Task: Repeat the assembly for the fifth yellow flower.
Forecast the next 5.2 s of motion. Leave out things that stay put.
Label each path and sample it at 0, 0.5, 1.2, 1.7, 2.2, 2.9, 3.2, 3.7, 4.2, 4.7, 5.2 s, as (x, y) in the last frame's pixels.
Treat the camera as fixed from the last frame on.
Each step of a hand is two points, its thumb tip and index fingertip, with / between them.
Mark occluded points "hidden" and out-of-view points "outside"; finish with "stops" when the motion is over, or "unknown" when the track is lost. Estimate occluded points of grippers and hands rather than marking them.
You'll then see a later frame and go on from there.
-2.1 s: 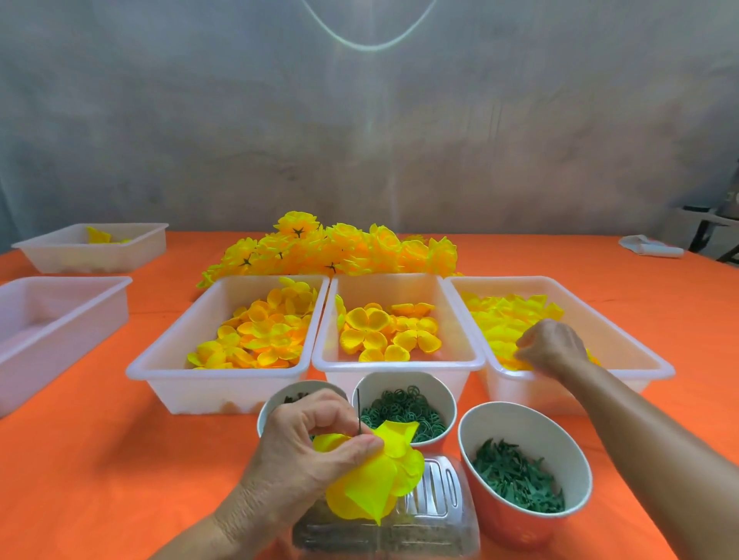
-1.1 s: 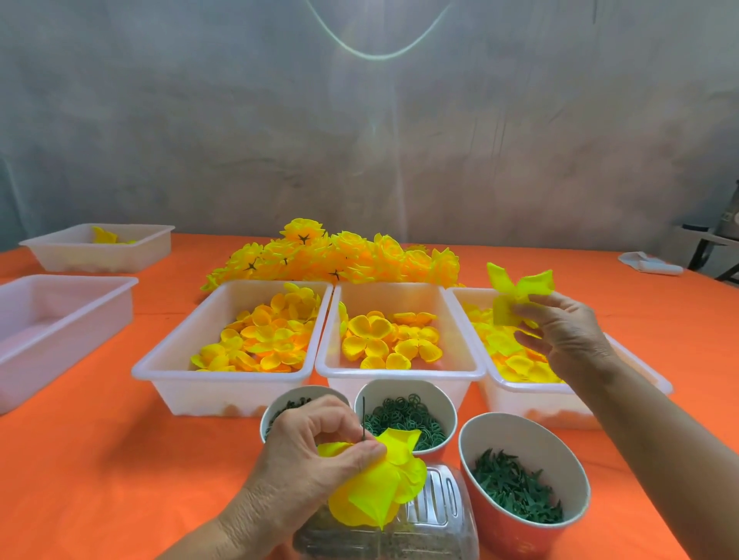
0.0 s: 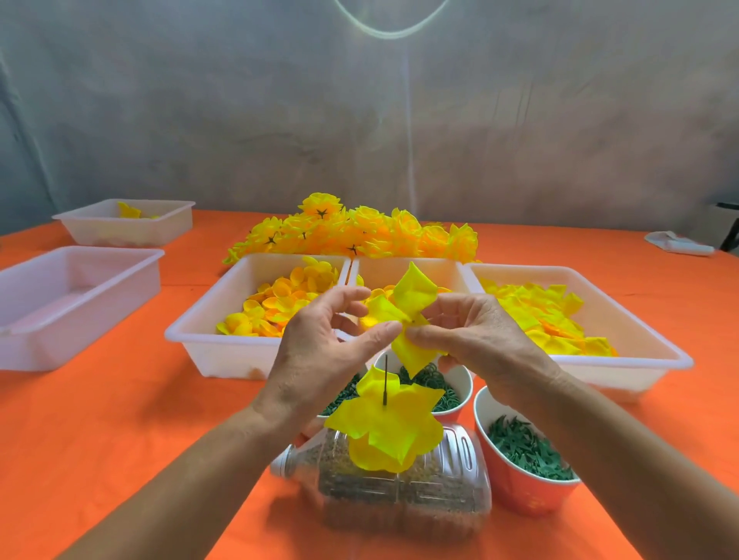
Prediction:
yellow fabric flower: (388, 424) (388, 424) (388, 424) (388, 424) (388, 424) (388, 424) (388, 424) (388, 424) (387, 441) (383, 439) (393, 431)
yellow four-petal layer: (406, 316) (404, 309) (395, 331) (387, 346) (386, 369) (387, 371) (389, 391) (391, 396) (391, 406) (385, 417) (395, 416)
left hand: (407, 325)/(380, 289) (392, 307)/(382, 307) (381, 330)/(370, 326) (371, 352)/(364, 343) (384, 362)/(385, 348) (382, 354)/(379, 353) (375, 367)/(378, 364) (370, 379)/(367, 378) (346, 390)/(366, 394) (348, 398)/(365, 413) (408, 403)/(388, 405)
right hand: (400, 326)/(398, 321) (397, 319)/(385, 311) (391, 340)/(386, 333) (386, 367)/(380, 352) (380, 365)/(383, 354) (389, 370)/(381, 355) (396, 377)/(393, 370) (397, 381)/(396, 380) (412, 387)/(396, 391) (411, 397)/(395, 410) (437, 393)/(413, 398)

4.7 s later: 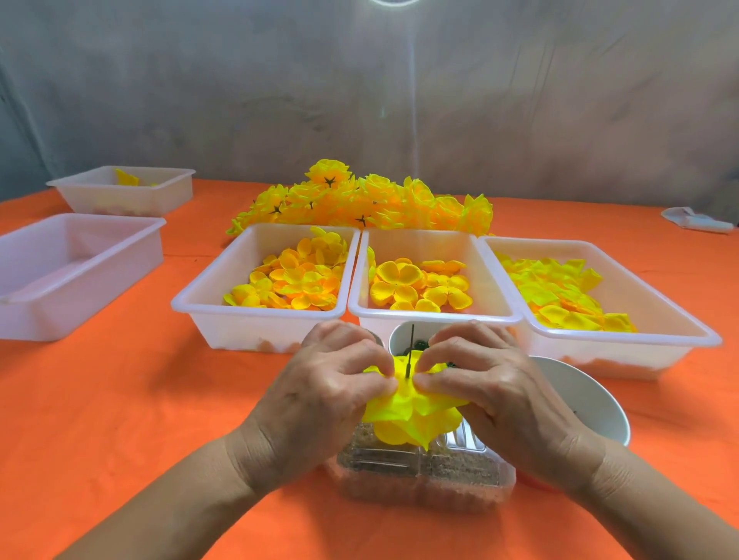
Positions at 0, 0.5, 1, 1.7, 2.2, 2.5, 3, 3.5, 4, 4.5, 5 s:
yellow fabric flower: (410, 412) (422, 404) (430, 400) (424, 399) (425, 401) (423, 398) (412, 405) stops
yellow four-petal layer: hidden hidden hidden hidden (549, 229) (489, 249) (457, 275) (431, 295) (417, 310) (419, 317) (411, 318)
left hand: (371, 370)/(388, 386) (436, 376)/(413, 378) (434, 378)/(413, 378) (434, 375)/(414, 371) (430, 374)/(417, 374) (431, 374)/(424, 363) (433, 267)/(413, 276) (415, 290)/(409, 277) (414, 319)/(405, 304) (414, 321)/(405, 320) (404, 324)/(406, 334)
right hand: (438, 370)/(419, 383) (464, 366)/(439, 371) (545, 300)/(526, 294) (548, 287)/(546, 282) (546, 235)/(542, 236) (499, 260)/(477, 258) (452, 276)/(448, 285) (454, 293)/(435, 286) (433, 312)/(430, 307) (424, 314)/(410, 315) (423, 334)/(415, 331)

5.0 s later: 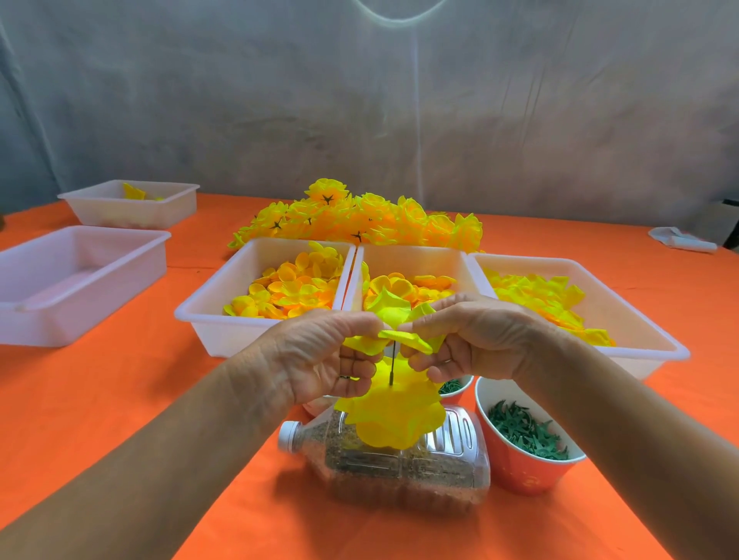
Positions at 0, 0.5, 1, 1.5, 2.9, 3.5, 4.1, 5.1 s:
yellow four-petal layer: (394, 328) (395, 337) (393, 336) (393, 334) (393, 377) (392, 387) (389, 402) hidden
left hand: (388, 334)/(390, 343) (392, 342)/(388, 340) (389, 342)/(385, 341) (396, 350)/(386, 338) (385, 377)/(372, 380) (383, 379)/(391, 366) (404, 393)/(396, 380) (399, 390)/(396, 381)
right hand: (402, 342)/(397, 340) (403, 347)/(401, 344) (389, 343)/(395, 342) (390, 346)/(398, 348) (391, 381)/(396, 383) (388, 382)/(390, 374) (392, 389)/(387, 376) (517, 414)/(520, 420)

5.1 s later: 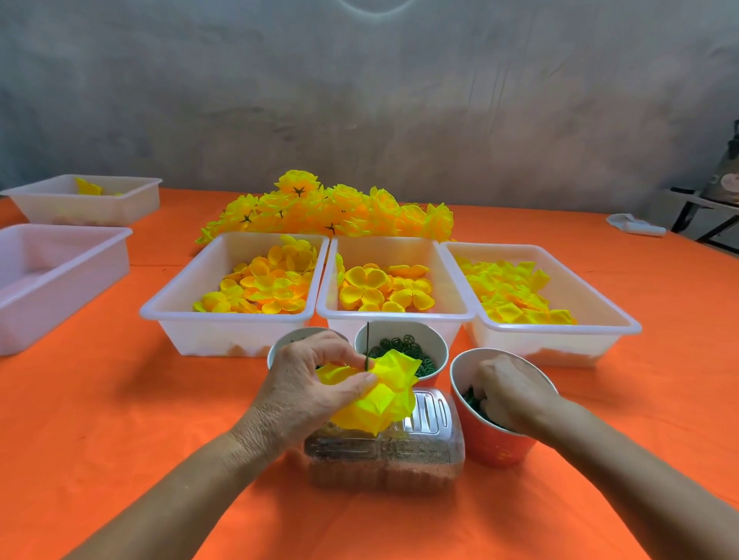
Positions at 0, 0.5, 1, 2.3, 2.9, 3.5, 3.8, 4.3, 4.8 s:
green star-shaped calyx: hidden hidden hidden (438, 336) (366, 318) (364, 324) (364, 324) (366, 324) (370, 328)
left hand: (375, 376)/(372, 367) (379, 379)/(373, 369) (379, 379)/(375, 371) (377, 377)/(375, 368) (380, 376)/(376, 367) (380, 378)/(375, 366) (379, 371)/(375, 365) (374, 334)/(366, 325) (366, 316)/(370, 325)
right hand: (489, 394)/(492, 399) (512, 384)/(508, 389) (505, 391)/(477, 400) (447, 358)/(440, 337) (371, 331)/(368, 308) (370, 330)/(362, 313) (373, 331)/(361, 314) (372, 331)/(364, 314) (373, 320)/(367, 315)

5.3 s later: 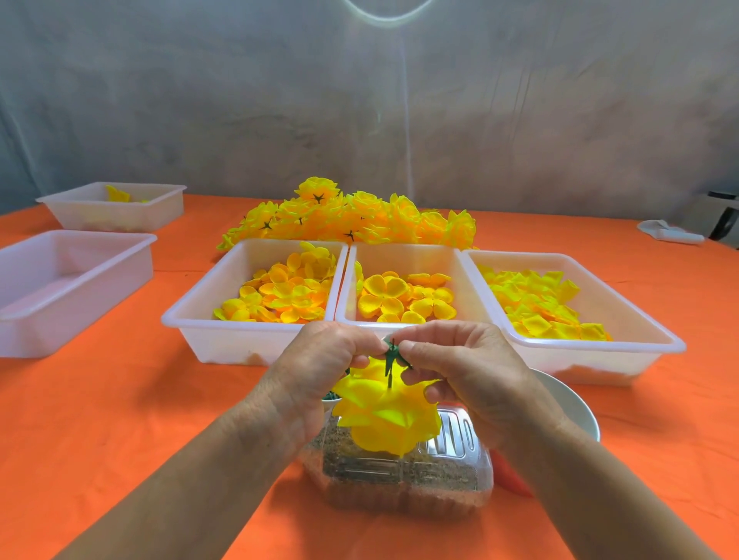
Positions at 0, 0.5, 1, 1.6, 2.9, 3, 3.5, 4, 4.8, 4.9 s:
green star-shaped calyx: (393, 353) (388, 381) (388, 388) (387, 390) (390, 390) (390, 392) (389, 392) (389, 397) (387, 392) (387, 391)
left hand: (387, 342)/(382, 347) (384, 370)/(383, 379) (374, 379)/(372, 389) (390, 388)/(391, 376) (396, 380)/(387, 379) (391, 379)/(385, 387) (392, 384)/(382, 395) (398, 355)/(394, 362) (388, 379)/(381, 388) (388, 378)/(379, 392)
right hand: (393, 347)/(386, 340) (381, 375)/(381, 370) (380, 384)/(381, 379) (378, 387)/(384, 384) (388, 393)/(383, 385) (393, 394)/(387, 388) (390, 396)/(388, 389) (368, 381)/(381, 386) (372, 387)/(377, 379) (373, 385)/(379, 377)

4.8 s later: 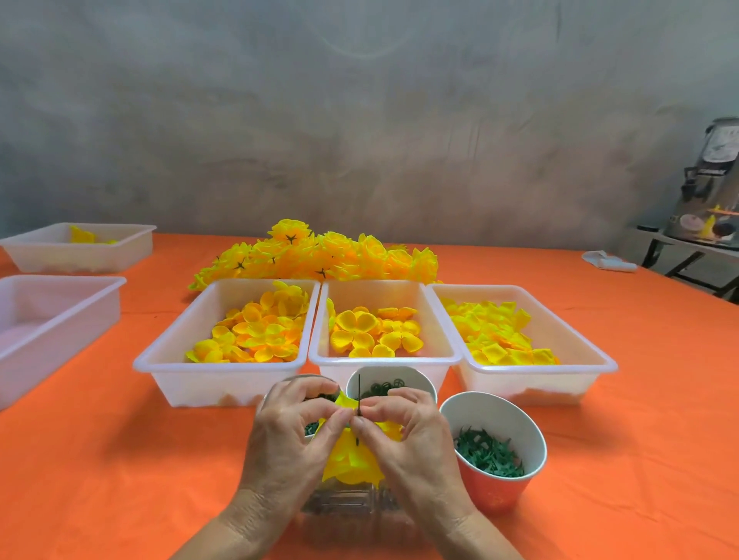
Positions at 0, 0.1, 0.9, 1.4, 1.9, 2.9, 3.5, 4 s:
yellow fabric flower: (356, 446) (355, 445) (352, 370) (383, 280) (363, 304) (333, 278) (303, 233) (257, 214)
green star-shaped calyx: (357, 424) (357, 422) (353, 349) hidden hidden hidden hidden hidden
left hand: (357, 411)/(351, 420) (357, 410)/(350, 423) (291, 350)/(313, 359) (363, 271)/(366, 293) (344, 292)/(343, 283) (316, 261)/(314, 269) (283, 274)/(288, 271) (280, 287)/(287, 284)
right hand: (343, 419)/(348, 412) (344, 418)/(350, 410) (344, 336)/(345, 338) (386, 298)/(380, 285) (358, 328)/(352, 318) (328, 295)/(328, 285) (299, 251)/(301, 244) (256, 234)/(258, 231)

